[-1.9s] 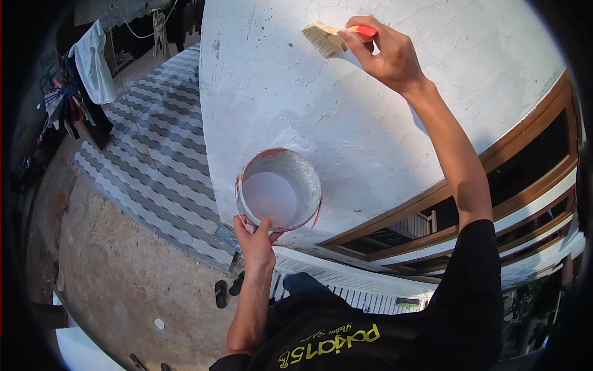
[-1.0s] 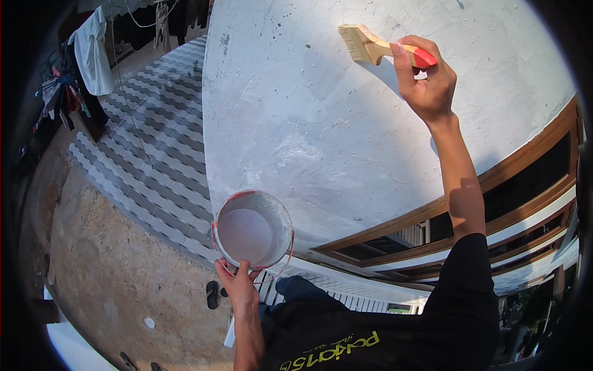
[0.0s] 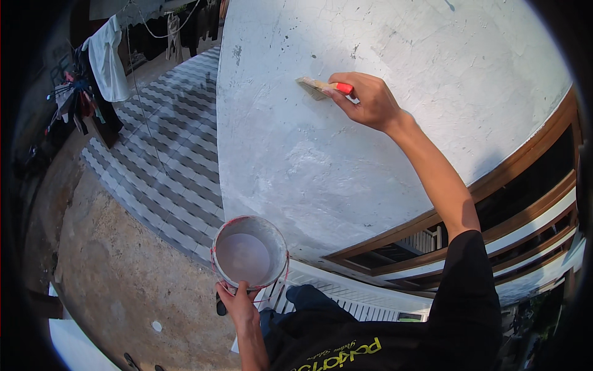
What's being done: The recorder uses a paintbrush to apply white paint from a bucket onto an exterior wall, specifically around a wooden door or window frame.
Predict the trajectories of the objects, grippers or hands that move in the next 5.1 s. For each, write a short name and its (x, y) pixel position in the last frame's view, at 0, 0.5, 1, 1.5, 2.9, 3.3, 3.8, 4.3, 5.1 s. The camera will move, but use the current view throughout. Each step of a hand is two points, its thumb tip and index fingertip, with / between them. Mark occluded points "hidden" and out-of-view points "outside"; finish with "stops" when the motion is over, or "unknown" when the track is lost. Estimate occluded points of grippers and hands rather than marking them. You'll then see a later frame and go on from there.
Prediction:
wooden paintbrush with red handle tip: (324, 87) (375, 67) (377, 71) (347, 179) (373, 128) (419, 80) (386, 75) (353, 129) (345, 130)
small red-rimmed paint bucket: (249, 253) (256, 255) (271, 250) (280, 243) (282, 221) (271, 228) (263, 235) (262, 247) (257, 251)
left hand: (245, 282)/(229, 276) (251, 283)/(233, 273) (263, 277)/(248, 270) (270, 271)/(255, 261) (271, 250)/(256, 244) (262, 257)/(248, 257) (255, 266)/(238, 260) (255, 276)/(238, 267) (250, 280)/(238, 277)
right hand: (341, 81)/(343, 75) (380, 72)/(386, 67) (385, 80)/(394, 73) (369, 172)/(366, 165) (393, 127)/(388, 125) (425, 89)/(433, 82) (408, 76)/(416, 69) (362, 134)/(368, 127) (358, 136)/(363, 129)

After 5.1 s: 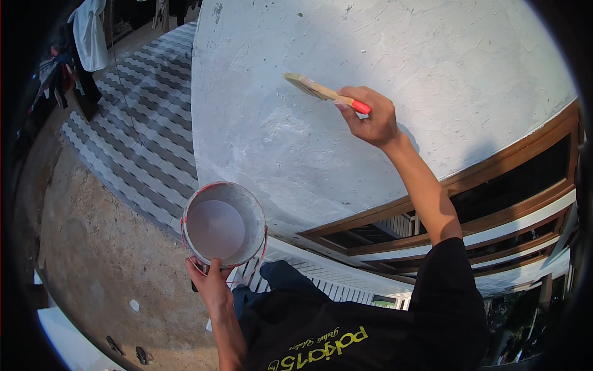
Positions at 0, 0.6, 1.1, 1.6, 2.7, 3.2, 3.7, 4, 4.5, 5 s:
wooden paintbrush with red handle tip: (326, 93) (309, 92) (306, 58) (314, 47) (282, 67) (227, 217) (230, 210) (268, 152) (260, 64) (259, 65)
small red-rimmed paint bucket: (224, 225) (223, 226) (219, 228) (214, 235) (212, 236) (222, 217) (227, 212) (222, 198) (216, 173) (206, 217)
left hand: (216, 257)/(204, 254) (216, 259)/(203, 255) (215, 261)/(201, 261) (211, 268)/(195, 262) (210, 269)/(197, 268) (218, 251)/(202, 249) (221, 247)/(206, 244) (216, 229)/(202, 227) (212, 203)/(197, 207) (205, 249)/(191, 246)
right hand: (340, 101)/(347, 93) (327, 96)/(331, 86) (315, 68)/(320, 60) (318, 60)/(326, 54) (289, 74)/(293, 65) (238, 217)/(233, 207) (240, 201)/(240, 195) (299, 131)/(290, 136) (273, 67)/(277, 58) (270, 69)/(273, 60)

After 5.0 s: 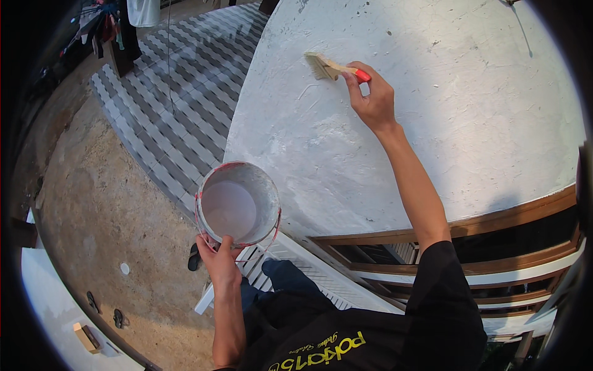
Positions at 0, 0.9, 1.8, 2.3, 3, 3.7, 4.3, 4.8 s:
wooden paintbrush with red handle tip: (337, 69) (291, 108) (309, 114) (300, 126) (421, 56) (439, 41) (410, 39) (307, 198)
small red-rimmed paint bucket: (238, 205) (224, 229) (226, 230) (228, 233) (224, 229) (223, 237) (220, 239) (248, 216)
left hand: (230, 237)/(215, 230) (218, 263)/(205, 258) (219, 264)/(205, 256) (220, 267)/(204, 258) (217, 261)/(202, 255) (216, 270)/(199, 263) (213, 272)/(197, 266) (232, 249)/(216, 241)
right hand: (347, 77)/(352, 69) (300, 114)/(303, 107) (322, 120)/(325, 112) (309, 131)/(311, 123) (419, 70)/(428, 65) (441, 57)/(449, 53) (421, 53)/(427, 47) (334, 196)/(327, 182)

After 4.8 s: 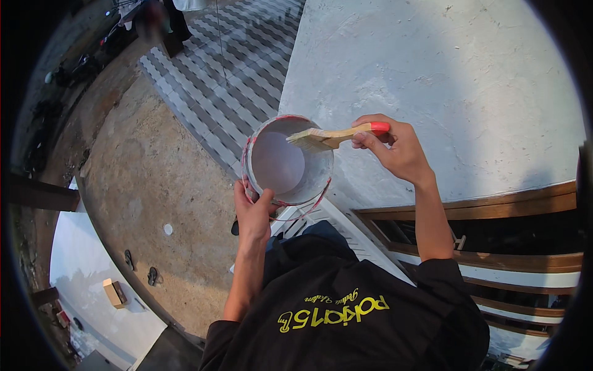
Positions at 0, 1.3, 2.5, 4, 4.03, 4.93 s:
wooden paintbrush with red handle tip: (337, 136) (382, 87) (375, 15) (338, 77) (342, 75) outside
small red-rimmed paint bucket: (288, 161) (320, 115) (291, 120) (257, 212) stops
left hand: (270, 190)/(257, 182) (305, 137)/(291, 129) (280, 145)/(268, 138) (246, 236)/(233, 228) stops
right hand: (361, 134)/(356, 124) (410, 82)/(402, 84) (393, 12)/(399, 6) (336, 86)/(339, 80) (343, 79)/(347, 74) (388, 8)/(393, 4)

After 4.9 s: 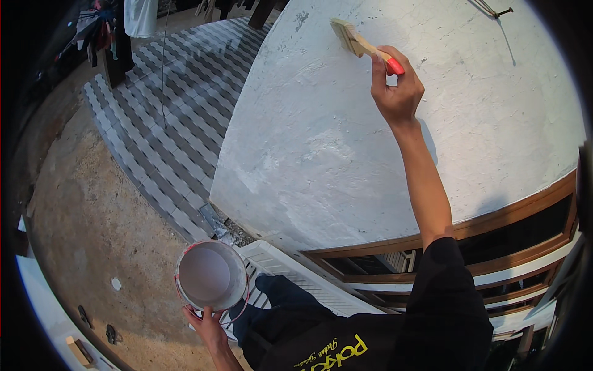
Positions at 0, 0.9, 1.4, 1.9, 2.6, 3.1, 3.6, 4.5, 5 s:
wooden paintbrush with red handle tip: (364, 46) (391, 7) (305, 39) (337, 4) (319, 21) (314, 42) (394, 54) (451, 56) (462, 76)
small red-rimmed paint bucket: (211, 276) (209, 269) (208, 271) (208, 277) (209, 286) (207, 287) (202, 288) (198, 292) (198, 287)
left hand: (210, 305)/(192, 298) (207, 299)/(188, 290) (207, 303)/(189, 294) (208, 308)/(189, 300) (211, 315)/(192, 309) (208, 317)/(191, 310) (203, 319)/(185, 311) (200, 323)/(185, 318) (203, 321)/(190, 320)
right hand: (366, 58)/(373, 53) (394, 19)/(400, 15) (320, 32)/(324, 25) (332, 14)/(338, 8) (324, 30)/(328, 22) (337, 42)/(340, 31) (414, 54)/(417, 49) (464, 63)/(465, 59) (471, 88)/(472, 82)

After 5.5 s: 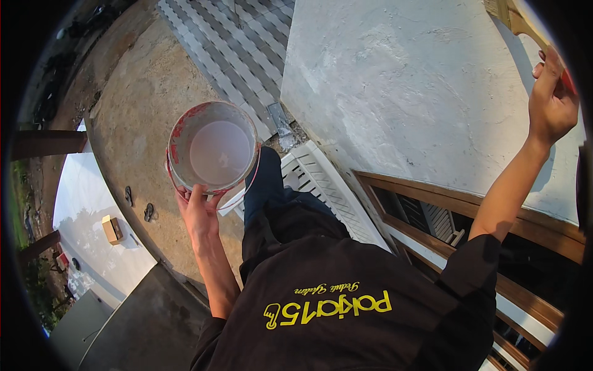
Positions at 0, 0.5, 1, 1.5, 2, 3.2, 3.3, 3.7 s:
small red-rimmed paint bucket: (213, 148) (240, 116) (258, 87) (273, 76) (286, 63) (281, 68) (284, 67) (295, 64)
left hand: (204, 186)/(190, 171) (221, 149)/(210, 136) (229, 115)/(220, 103) (238, 99)/(232, 86) (247, 83)/(241, 70) (236, 83)/(238, 60) (238, 85)/(239, 61) (251, 88)/(244, 69)

